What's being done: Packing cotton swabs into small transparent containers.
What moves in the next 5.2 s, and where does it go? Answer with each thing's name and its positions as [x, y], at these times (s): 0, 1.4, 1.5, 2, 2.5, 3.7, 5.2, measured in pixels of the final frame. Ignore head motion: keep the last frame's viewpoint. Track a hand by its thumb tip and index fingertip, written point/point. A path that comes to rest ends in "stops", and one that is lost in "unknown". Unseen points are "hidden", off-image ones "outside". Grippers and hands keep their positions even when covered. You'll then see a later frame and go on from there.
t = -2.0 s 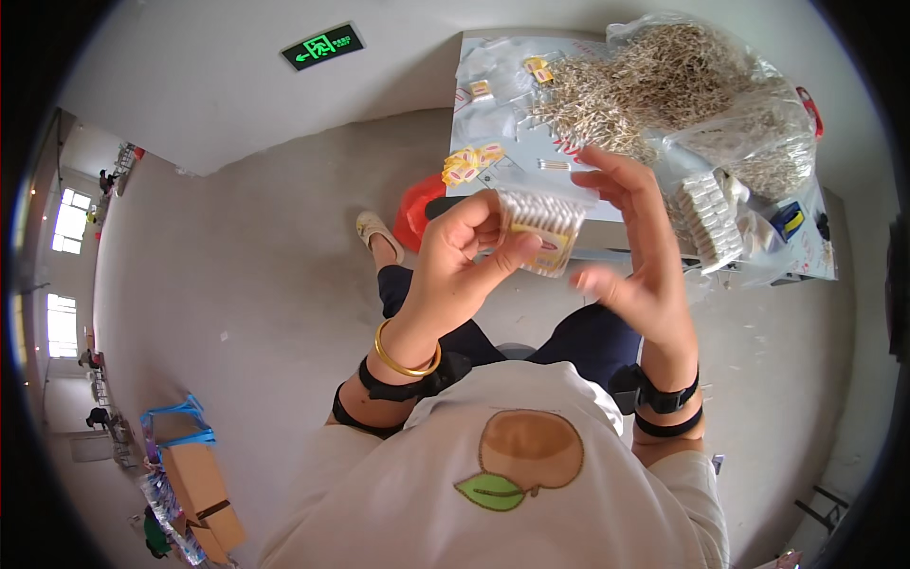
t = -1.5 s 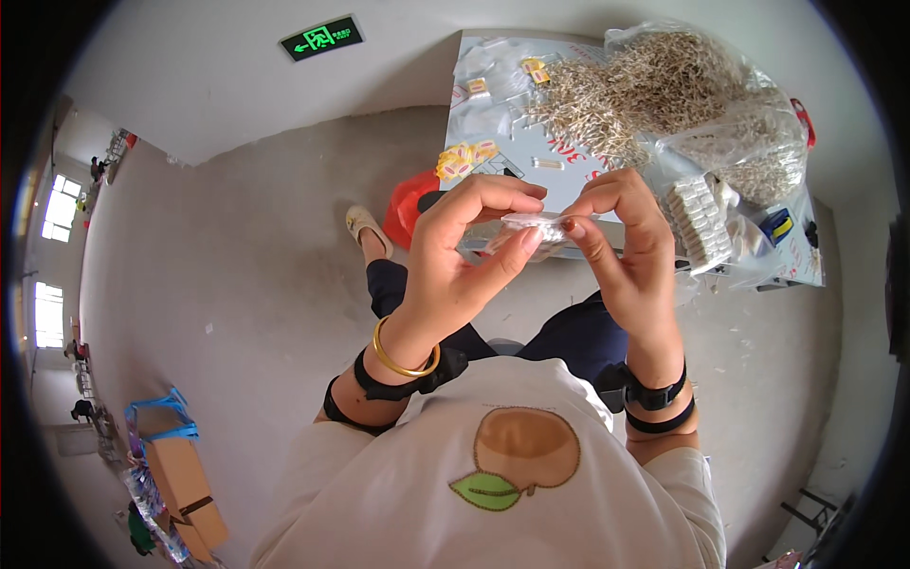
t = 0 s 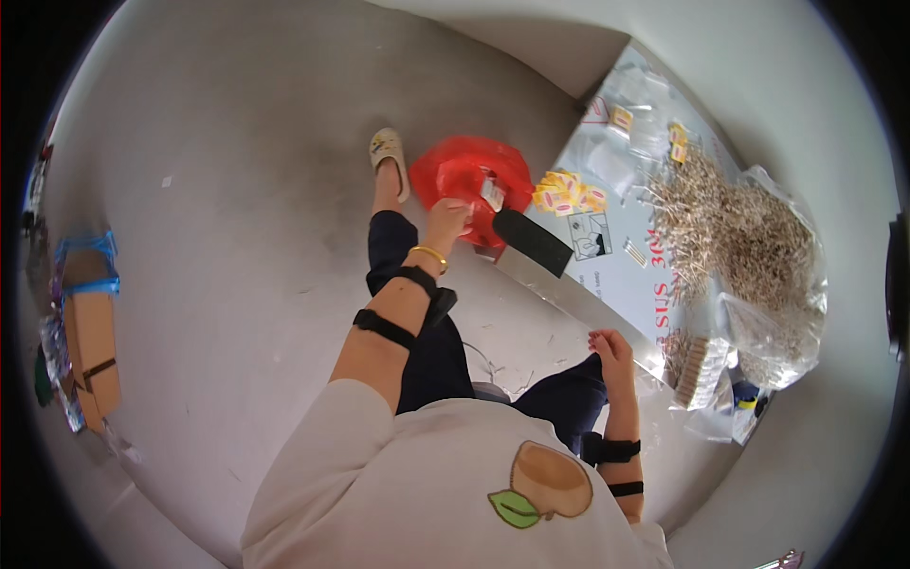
small empty clear plastic bag: hidden [592, 164] [598, 167] [616, 152] [719, 290] [687, 561] [698, 506]
left hand: [467, 207]/[467, 206] [607, 157]/[591, 147] [609, 155]/[594, 152] [615, 168]/[610, 145] [710, 285]/[737, 300] [657, 557]/[669, 558] [660, 517]/[686, 519]
right hand: [596, 335]/[590, 335] [616, 291]/[617, 296] [614, 288]/[615, 292] [610, 291]/[612, 295] [614, 285]/[614, 289] outside/[703, 568] [717, 539]/[747, 517]

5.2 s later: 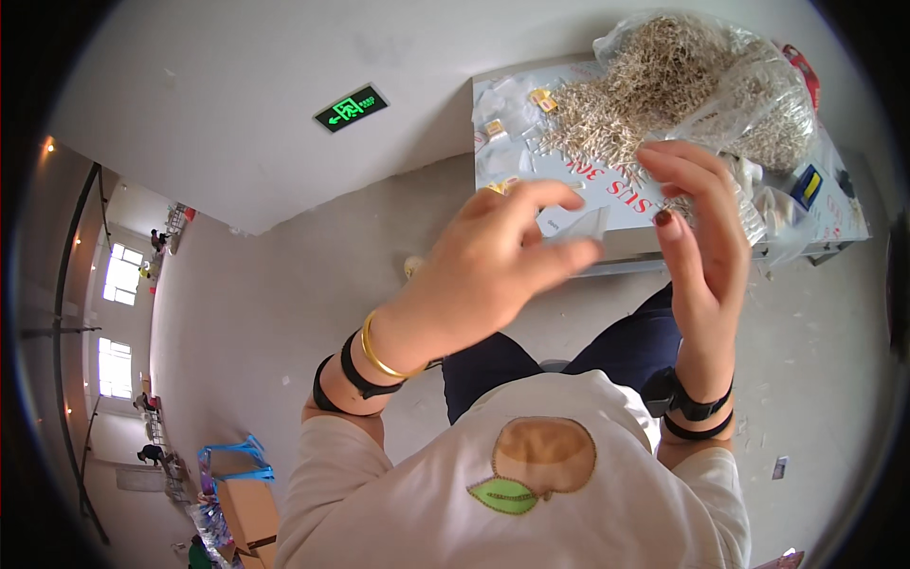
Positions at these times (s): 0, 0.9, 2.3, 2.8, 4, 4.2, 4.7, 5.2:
small empty clear plastic bag: [576, 225] [496, 236] [483, 261] [478, 258] [460, 250] [463, 247] [472, 243] [471, 242]
left hand: [548, 269]/[581, 246] [499, 241]/[497, 255] [504, 284]/[476, 224] [493, 273]/[475, 235] [466, 262]/[464, 238] [469, 261]/[469, 234] [479, 259]/[480, 230] [479, 260]/[477, 230]
right hand: [648, 219]/[641, 158] [505, 251]/[518, 250] [510, 260]/[498, 258] [501, 261]/[478, 253] [556, 231]/[558, 230] [556, 233]/[558, 232] [555, 235]/[558, 233] [548, 236]/[553, 234]

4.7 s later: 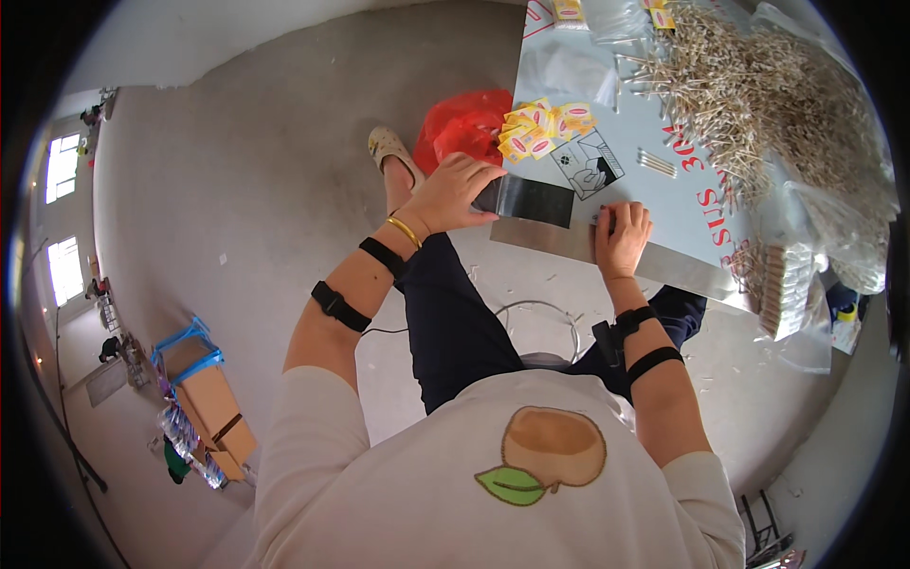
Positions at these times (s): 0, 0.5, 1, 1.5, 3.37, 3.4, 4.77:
left hand: [492, 215]/[504, 173] [490, 214]/[499, 171] [618, 211]/[625, 171] [644, 201]/[655, 165] [622, 239]/[633, 199] [622, 239]/[632, 199] unknown
right hand: [604, 211]/[609, 210] [594, 207]/[602, 208] [665, 213]/[667, 206] [685, 155]/[695, 134] [687, 150]/[685, 127] [690, 153]/[688, 130] [698, 151]/[695, 144]

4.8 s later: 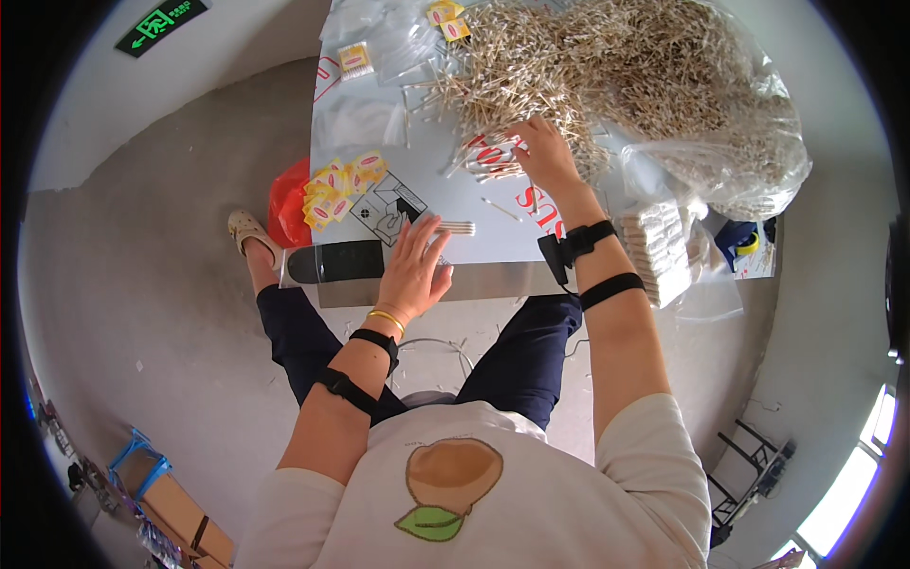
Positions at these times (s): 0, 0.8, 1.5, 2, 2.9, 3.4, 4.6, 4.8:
single wooden cotton swab: [500, 209] [500, 209] [500, 209] [458, 206] [457, 209] hidden hidden hidden
right hand: [516, 152]/[511, 146] [506, 136]/[503, 136] [579, 220]/[583, 215] [468, 204]/[470, 196] [476, 178]/[468, 167] [468, 206]/[472, 191] [718, 242]/[713, 245] [721, 244]/[715, 245]

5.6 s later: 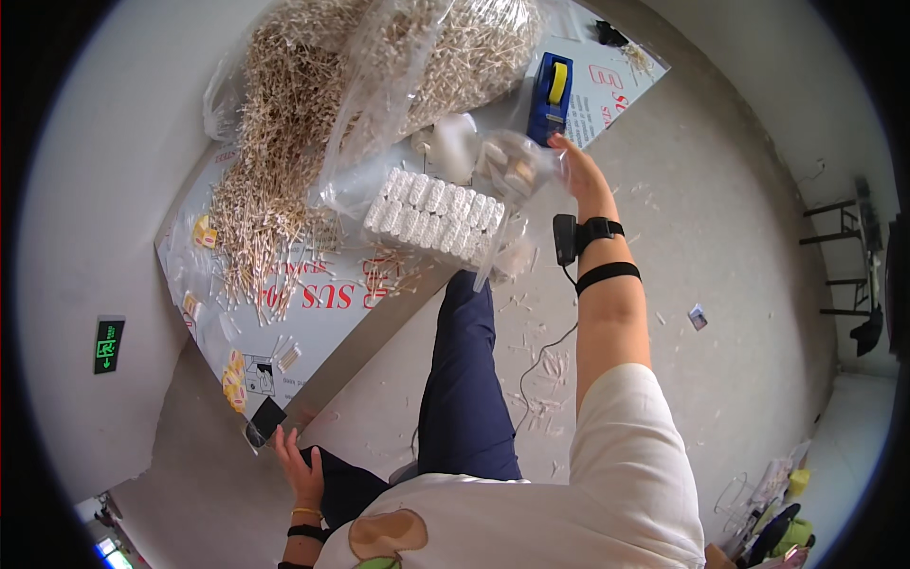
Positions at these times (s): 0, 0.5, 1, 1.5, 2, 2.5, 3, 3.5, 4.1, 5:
strip of clear tape: [556, 154] [573, 161] [328, 463] [301, 538] [296, 548] [308, 566] [283, 544] [280, 545] [274, 549] [277, 542]
left hand: [312, 451]/[293, 431] [319, 448]/[300, 424] [371, 500]/[366, 455] outside/[354, 536] outside/[345, 545] [333, 555]/[316, 521] [337, 567]/[332, 541] outside/[332, 550] outside/[334, 553] [332, 541]/[310, 525]
right hand: [551, 137]/[549, 139] [583, 151]/[587, 155] [340, 465]/[334, 461] [304, 548]/[307, 524] [290, 556]/[282, 529] outside [281, 552]/[275, 543] [274, 533]/[270, 520] [280, 554]/[264, 550] outside/[272, 559]

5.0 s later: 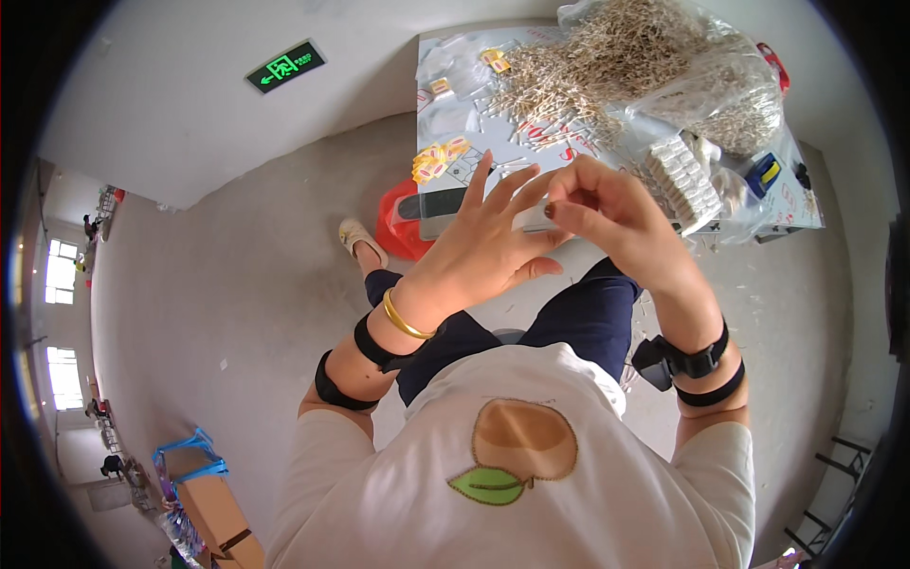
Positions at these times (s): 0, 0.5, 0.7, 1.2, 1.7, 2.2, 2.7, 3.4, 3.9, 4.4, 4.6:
strip of clear tape: [535, 216] [518, 213] [551, 229] [514, 201] [526, 231] [577, 207] [577, 206] [577, 197] [561, 202] [553, 208] [538, 199]
left hand: [553, 273]/[557, 239] [553, 263]/[546, 239] [538, 252]/[544, 225] [556, 267]/[571, 242] [557, 275]/[556, 247] [566, 278]/[573, 255] [563, 259]/[567, 230] [562, 217]/[558, 216] [553, 227]/[538, 208] [539, 220]/[531, 212] [529, 206]/[529, 204]
right hand: [556, 218]/[554, 207] [518, 209]/[540, 206] [544, 223]/[568, 214] [519, 197]/[541, 185] [524, 238]/[545, 227] [577, 203]/[589, 204] [579, 205]/[589, 204] [606, 182]/[603, 190] [585, 193]/[572, 203] [573, 200]/[558, 207] [556, 199]/[547, 189]

